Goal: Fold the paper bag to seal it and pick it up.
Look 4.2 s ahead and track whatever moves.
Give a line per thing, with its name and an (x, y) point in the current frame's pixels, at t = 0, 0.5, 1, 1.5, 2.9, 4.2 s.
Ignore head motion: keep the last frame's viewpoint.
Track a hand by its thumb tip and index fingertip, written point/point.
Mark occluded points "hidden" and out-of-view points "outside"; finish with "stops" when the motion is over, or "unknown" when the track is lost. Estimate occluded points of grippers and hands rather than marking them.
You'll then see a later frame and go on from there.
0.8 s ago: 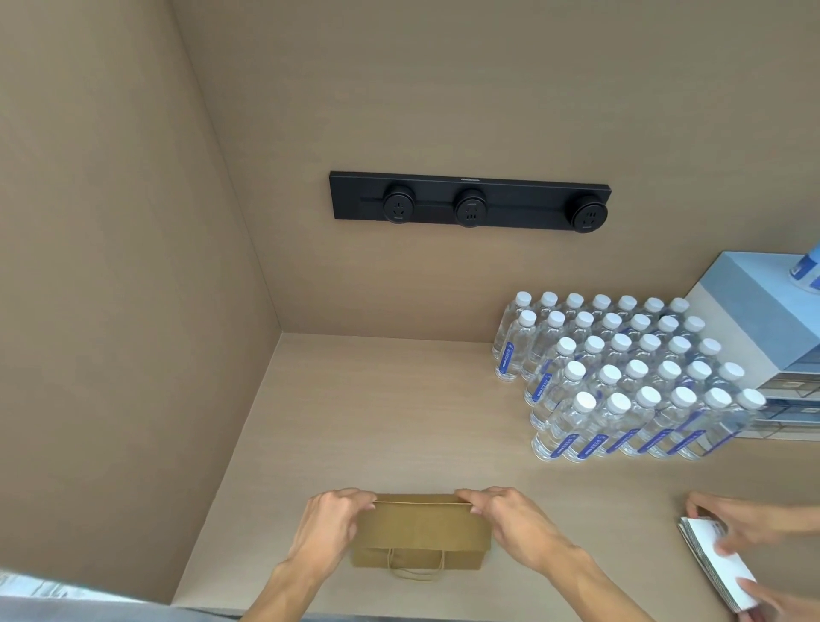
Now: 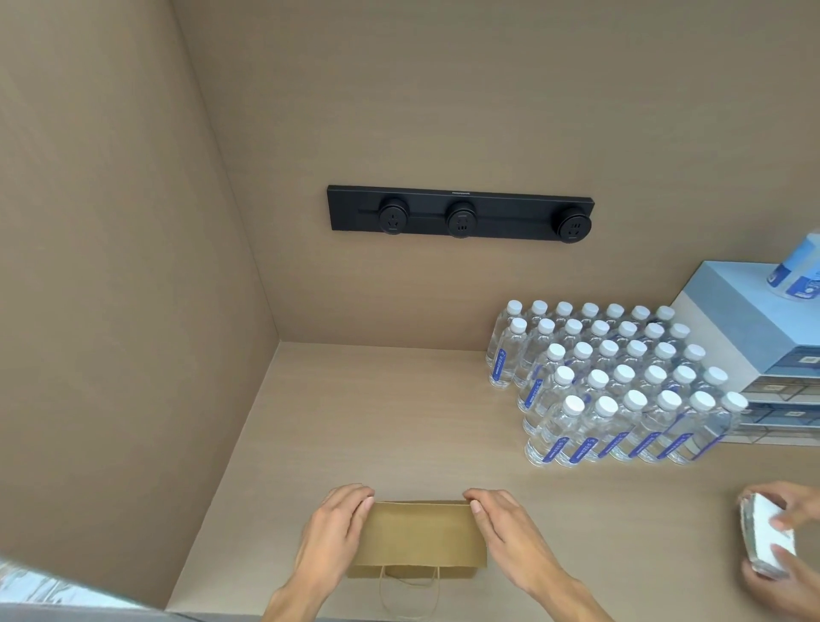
brown paper bag with handles: (418, 539) (417, 540) (413, 540) (413, 540) (410, 366) (244, 523)
left hand: (365, 501)/(372, 496) (374, 487)/(377, 446) (387, 459)/(389, 438) (373, 504)/(359, 511) (314, 303)/(313, 288) (81, 483)/(70, 474)
right hand: (475, 502)/(461, 493) (444, 496)/(448, 450) (435, 482)/(438, 444) (451, 516)/(453, 503) (501, 295)/(503, 325) (348, 387)/(353, 416)

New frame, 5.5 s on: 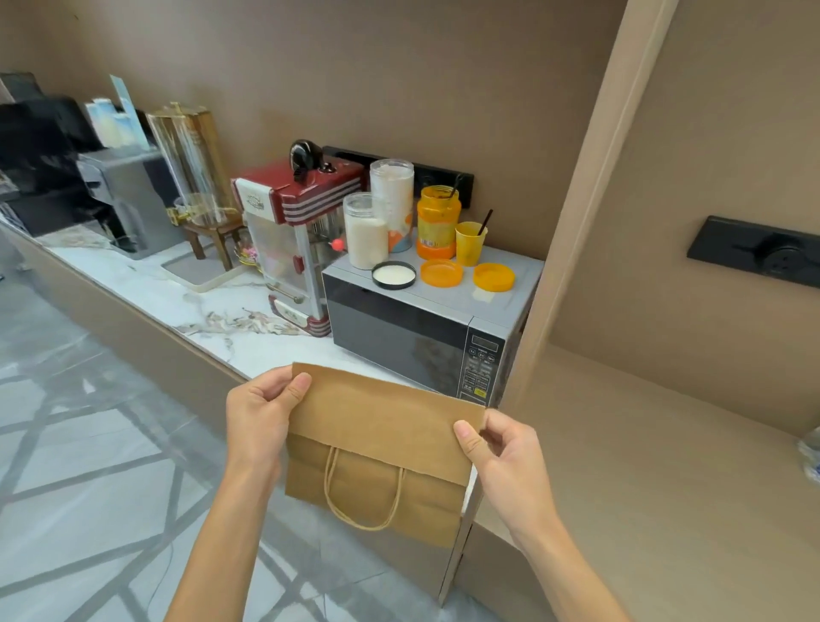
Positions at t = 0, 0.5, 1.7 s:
brown paper bag with handles: (381, 453) (358, 401) (396, 413)
left hand: (306, 377)/(310, 365) (312, 355)/(317, 356) (362, 379)/(366, 377)
right hand: (456, 422)/(461, 443) (409, 398)/(414, 409) (447, 413)/(446, 415)

